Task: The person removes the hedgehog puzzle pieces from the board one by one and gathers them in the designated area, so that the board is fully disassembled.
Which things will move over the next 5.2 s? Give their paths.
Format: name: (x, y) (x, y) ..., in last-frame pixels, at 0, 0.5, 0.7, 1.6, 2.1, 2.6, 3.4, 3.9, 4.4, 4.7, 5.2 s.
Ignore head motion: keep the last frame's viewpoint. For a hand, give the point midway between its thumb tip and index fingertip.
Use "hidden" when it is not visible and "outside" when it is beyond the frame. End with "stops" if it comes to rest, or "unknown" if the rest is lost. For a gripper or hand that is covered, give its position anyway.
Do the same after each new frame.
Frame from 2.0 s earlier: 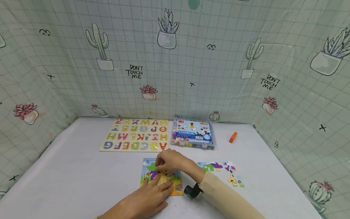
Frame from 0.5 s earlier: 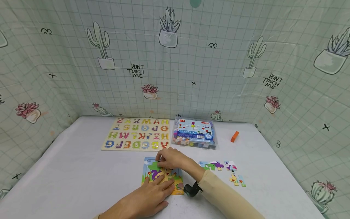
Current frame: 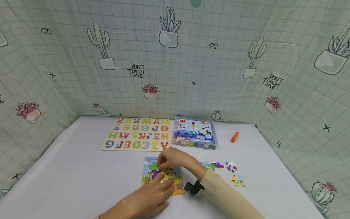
jigsaw piece with hedgehog's chest: (164, 173) (164, 168) (170, 163) (229, 185) (225, 186) (224, 183) (222, 175) stops
left hand: (175, 195) (174, 196) (174, 195) (177, 196) (178, 197) (182, 199) (174, 207) (169, 202) (171, 199) (174, 202) (177, 199)
right hand: (160, 167) (165, 158) (171, 153) (218, 173) (214, 174) (204, 178) (181, 182) stops

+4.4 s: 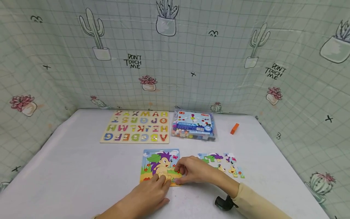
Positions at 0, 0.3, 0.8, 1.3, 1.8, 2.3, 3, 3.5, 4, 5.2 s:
jigsaw piece with purple spines and red flowers: (148, 167) (148, 167) (148, 167) (149, 167) (151, 163) (188, 161) (207, 174) stops
left hand: (170, 191) (174, 194) (176, 191) (176, 194) (176, 195) (177, 196) (176, 196) (177, 195) (177, 194) (170, 193)
right hand: (178, 175) (178, 176) (179, 175) (157, 162) (156, 155) (191, 155) (208, 166) (208, 167) (203, 169) (173, 173)

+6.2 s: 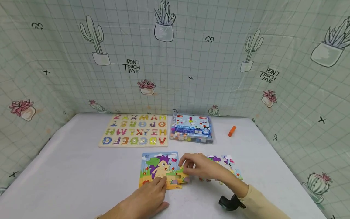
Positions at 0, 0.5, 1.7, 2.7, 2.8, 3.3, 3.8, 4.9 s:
corner jigsaw piece with gray rock: (182, 178) (221, 182) (241, 187) hidden hidden (242, 190) stops
left hand: (170, 195) (170, 194) (170, 194) (157, 192) (157, 192) (154, 191) stops
right hand: (183, 168) (220, 173) (239, 179) (181, 176) (175, 177) (163, 177) (162, 178) (168, 178)

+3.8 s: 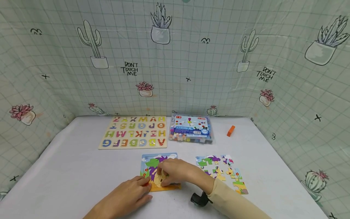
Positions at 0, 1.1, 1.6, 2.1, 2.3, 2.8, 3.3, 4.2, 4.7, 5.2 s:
jigsaw piece with hedgehog's belly and feet: (159, 182) (161, 181) (169, 182) (196, 181) (206, 182) (218, 184) (218, 184) stops
right hand: (162, 179) (167, 178) (173, 179) (198, 179) (209, 179) (220, 180) (219, 179) (193, 173) (167, 180) (154, 179)

